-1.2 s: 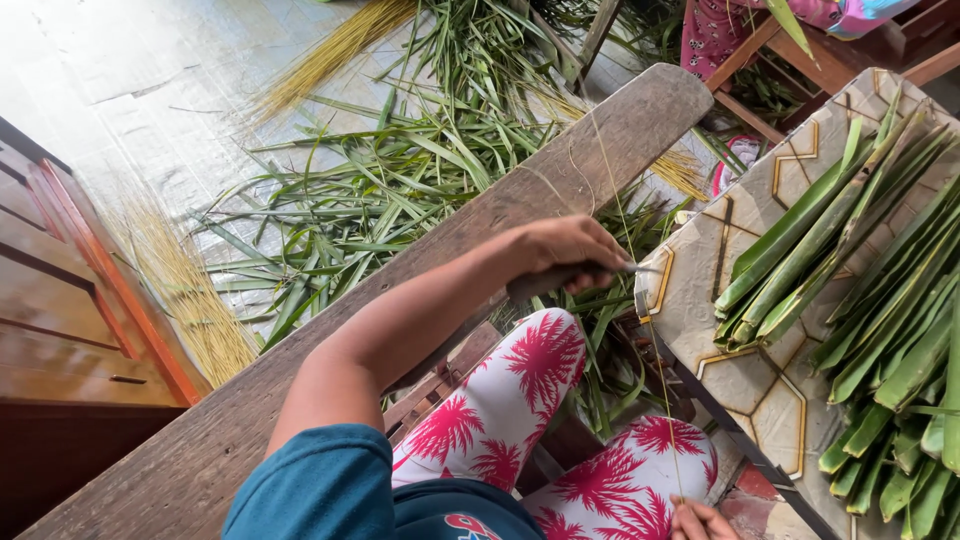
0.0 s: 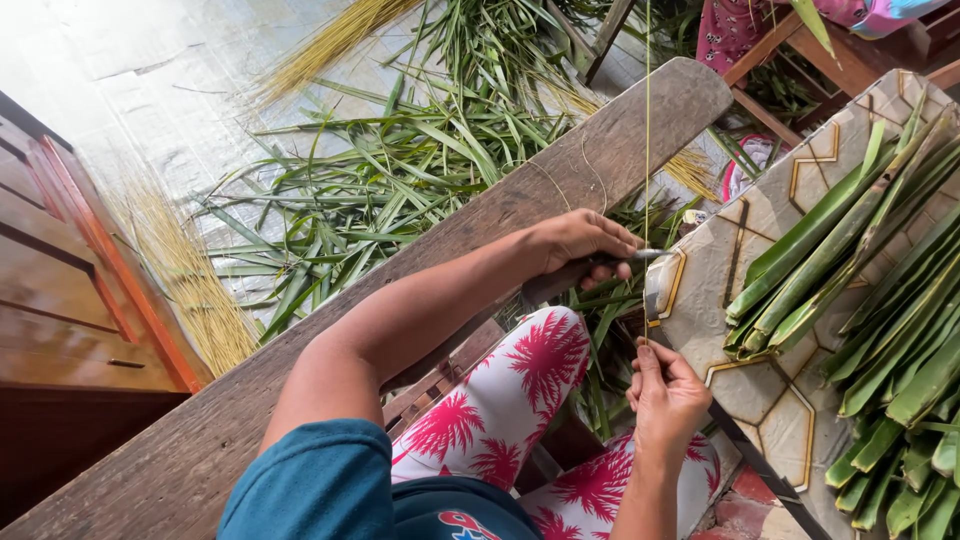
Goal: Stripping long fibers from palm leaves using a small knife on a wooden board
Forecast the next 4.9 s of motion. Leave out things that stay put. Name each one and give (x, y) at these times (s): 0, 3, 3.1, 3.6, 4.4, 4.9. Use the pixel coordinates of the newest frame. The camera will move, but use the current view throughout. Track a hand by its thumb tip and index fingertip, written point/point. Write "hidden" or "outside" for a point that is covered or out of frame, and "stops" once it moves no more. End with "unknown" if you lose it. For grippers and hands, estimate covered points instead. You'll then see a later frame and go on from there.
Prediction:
small knife with dark wooden handle: (597, 262) (600, 253) (602, 262) (606, 280) (609, 247) (603, 312)
thin yellow palm midrib: (646, 247) (761, 527) (789, 516) (717, 361) (648, 309) (649, 300)
left hand: (629, 251)/(640, 250) (627, 237)/(630, 232) (630, 247)/(634, 247) (641, 267)/(652, 269) (632, 230)/(637, 227) (636, 300)/(641, 299)
right hand: (643, 348)/(643, 341) outside outside/(827, 530) (701, 323)/(708, 325) (640, 347)/(653, 332) (651, 330)/(651, 323)

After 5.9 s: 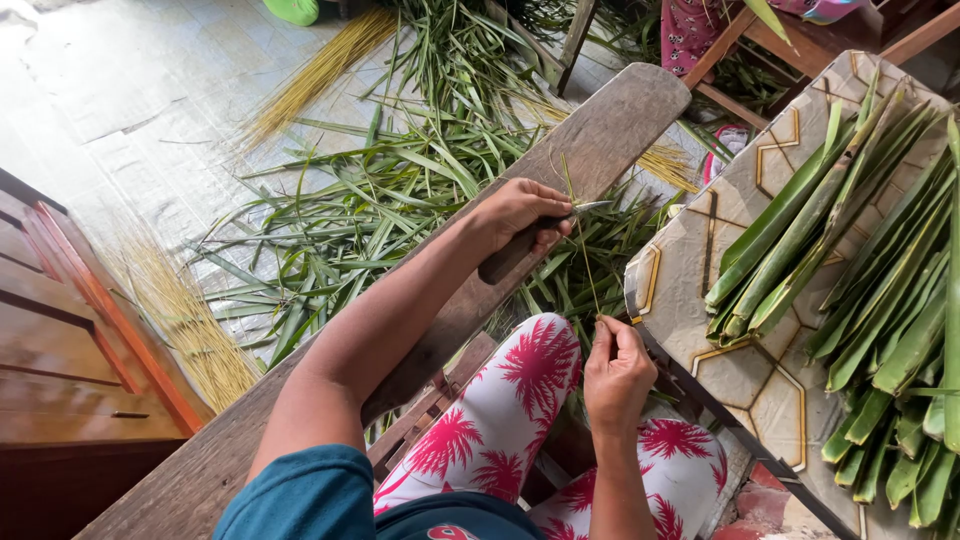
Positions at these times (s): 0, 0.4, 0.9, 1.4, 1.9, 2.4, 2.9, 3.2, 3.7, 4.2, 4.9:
small knife with dark wooden handle: (540, 228) (518, 205) (483, 203) (560, 279) (520, 213) (521, 220) (562, 289) (546, 241) (514, 212) (516, 245) (475, 221)
thin yellow palm midrib: (594, 293) (583, 297) (612, 295) (615, 295) (593, 301) (619, 297) (622, 298) (606, 299) (591, 304) (599, 301) (609, 309)
left hand: (566, 207)/(573, 204) (546, 182)/(547, 177) (519, 167)/(533, 165) (594, 263)/(604, 255) (546, 186)/(553, 176) (555, 200)/(569, 198) (595, 267)/(609, 258) (569, 214)/(578, 203) (536, 195)/(548, 176) (548, 219)/(556, 174) (520, 220)/(557, 177)
right hand: (605, 323)/(601, 319) (593, 327)/(589, 323) (619, 330)/(615, 327) (622, 326)/(615, 322) (604, 335)/(597, 331) (625, 334)/(622, 330) (626, 326)/(626, 322) (617, 329)/(613, 326) (607, 339)/(607, 327) (617, 333)/(613, 326) (621, 336)/(619, 329)

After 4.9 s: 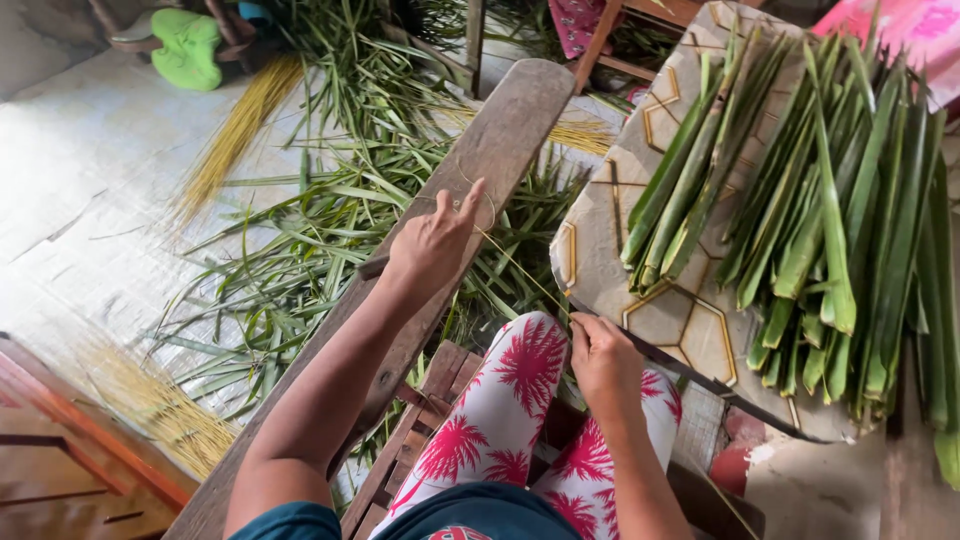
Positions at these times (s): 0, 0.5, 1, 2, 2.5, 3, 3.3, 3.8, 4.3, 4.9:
small knife with dark wooden handle: (413, 255) (420, 275) (367, 278) (421, 270) (238, 311) (118, 496) (173, 497) (226, 346) (462, 225) (507, 266)
thin yellow palm midrib: (558, 301) (550, 300) (493, 268) (614, 185) (497, 200) (102, 440) hidden hidden hidden hidden
left hand: (455, 243)/(477, 194) (466, 260)/(479, 249) (425, 274)/(420, 282) (463, 283)/(451, 288) (287, 311)/(301, 305) (143, 458)/(150, 460) (175, 468)/(173, 485) (256, 313)/(253, 328) (478, 180)/(500, 175) (528, 239)/(533, 250)
right hand: (574, 324)/(572, 317) (573, 318)/(568, 314) (601, 303)/(614, 268) (493, 240)/(493, 237) (637, 152)/(635, 154) (571, 203)/(584, 171) (563, 235)/(565, 210) (553, 230)/(539, 163) (683, 312)/(672, 281) outside/(800, 507)

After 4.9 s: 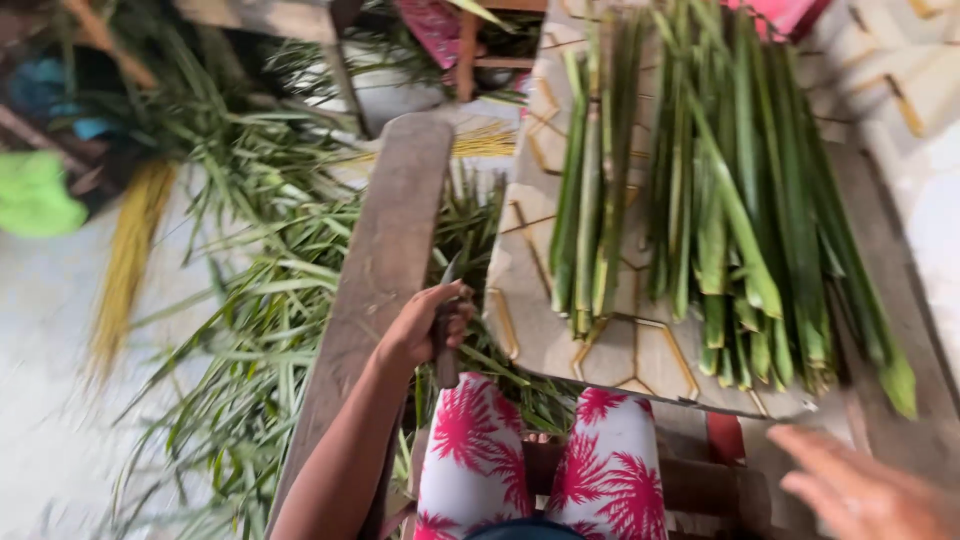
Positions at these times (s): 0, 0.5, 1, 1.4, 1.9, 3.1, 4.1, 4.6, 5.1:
small knife with dark wooden handle: (446, 318) (449, 326) (455, 331) (457, 331) (457, 329) (450, 347) (465, 327) (477, 340) (474, 342)
long green palm leaflet: hidden (800, 223) (808, 220) (824, 208) (832, 211) (402, 224) (412, 212) (422, 190) (433, 195)
left hand: (457, 283)/(466, 292) (453, 296)/(464, 305) (461, 302)/(471, 312) (461, 300)/(473, 308) (463, 298)/(475, 304) (458, 312)/(461, 326) (475, 296)/(478, 304) (490, 316)/(498, 321) (483, 309)/(486, 323)
right hand: (801, 493)/(792, 458) (827, 373)/(833, 358) (807, 352)/(824, 355) (846, 341)/(858, 341) (852, 361)/(869, 362) (505, 367)/(499, 361) unknown

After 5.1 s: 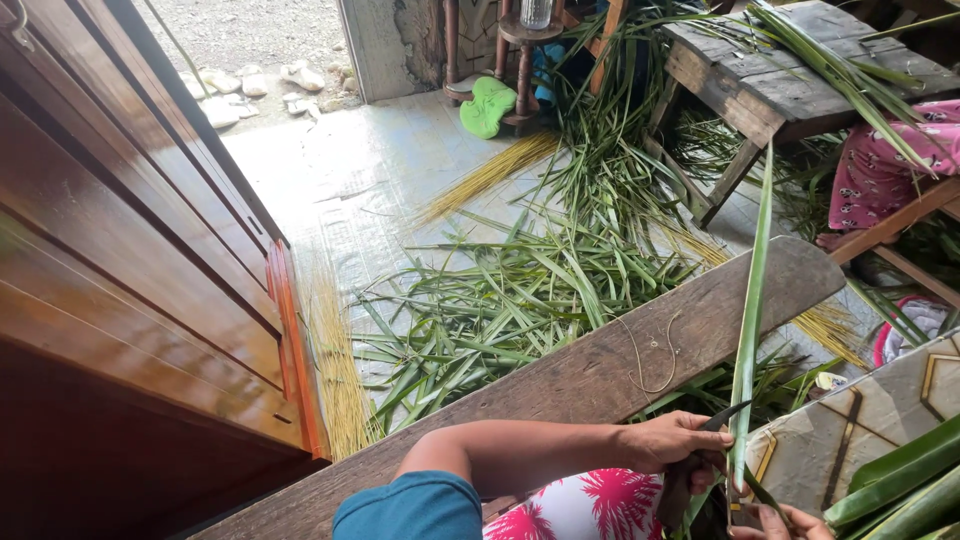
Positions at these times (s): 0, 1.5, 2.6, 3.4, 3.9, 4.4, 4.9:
small knife with dark wooden handle: (691, 453) (697, 449) (689, 466) (684, 460) (670, 438) (662, 415) (662, 435)
long green palm leaflet: (751, 315) (730, 315) (744, 297) (733, 295) (732, 307) (710, 340) (708, 320)
left hand: (728, 440)/(719, 451) (732, 439)/(732, 451) (718, 447)/(731, 452) (717, 443)/(735, 438) (708, 421)/(722, 416) (696, 392)/(711, 390) (695, 407)/(702, 403)
right hand: (767, 509)/(756, 505) (765, 496)/(755, 496) (788, 459)/(785, 455) (747, 458)/(755, 456) (730, 465)/(735, 463) outside/(755, 510) (696, 460)/(737, 449)

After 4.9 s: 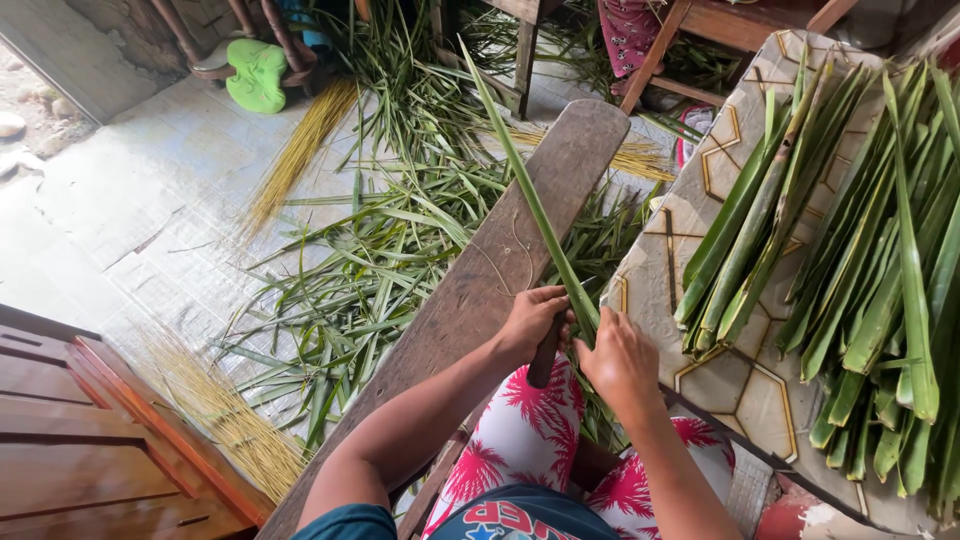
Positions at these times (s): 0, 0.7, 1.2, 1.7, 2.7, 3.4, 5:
small knife with dark wooden handle: (550, 333) (566, 345) (569, 342) (562, 350) (517, 298) (513, 294) (461, 205)
long green palm leaflet: (540, 218) (550, 178) (529, 188) (529, 196) (519, 209) (533, 239) (553, 299)
left hand: (564, 296)/(570, 289) (581, 307)/(586, 298) (584, 310)/(590, 302) (582, 316)/(589, 307) (532, 264)/(542, 256) (528, 259)/(538, 255) (466, 173)/(465, 167)
right hand: (579, 340)/(605, 313) (600, 337)/(601, 338) (611, 340)/(613, 333) (604, 331)/(612, 324) (598, 370)/(602, 364) (613, 422)/(619, 417) unknown

